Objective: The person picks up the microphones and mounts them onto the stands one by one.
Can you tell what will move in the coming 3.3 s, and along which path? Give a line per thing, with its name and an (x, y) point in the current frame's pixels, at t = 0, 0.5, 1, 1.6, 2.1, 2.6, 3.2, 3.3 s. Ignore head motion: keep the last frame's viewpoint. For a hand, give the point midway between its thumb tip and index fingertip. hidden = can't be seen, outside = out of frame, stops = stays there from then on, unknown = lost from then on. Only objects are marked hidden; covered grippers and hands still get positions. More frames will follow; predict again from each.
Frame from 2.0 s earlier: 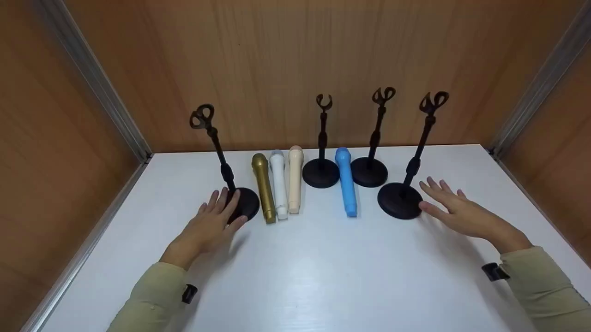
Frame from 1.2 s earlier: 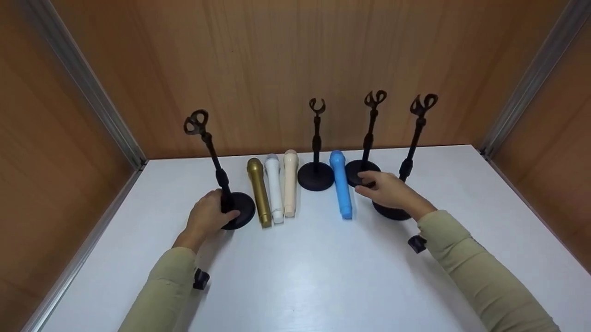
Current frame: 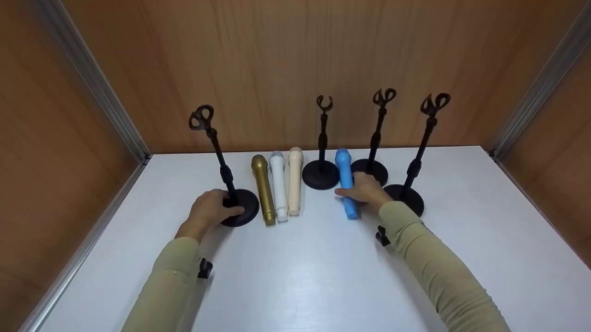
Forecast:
blue microphone: (347, 183) (348, 184) (348, 180) (347, 164) (356, 154) (364, 156) stops
right hand: (340, 187) (342, 186) (343, 179) (344, 166) (347, 154) (353, 161) stops

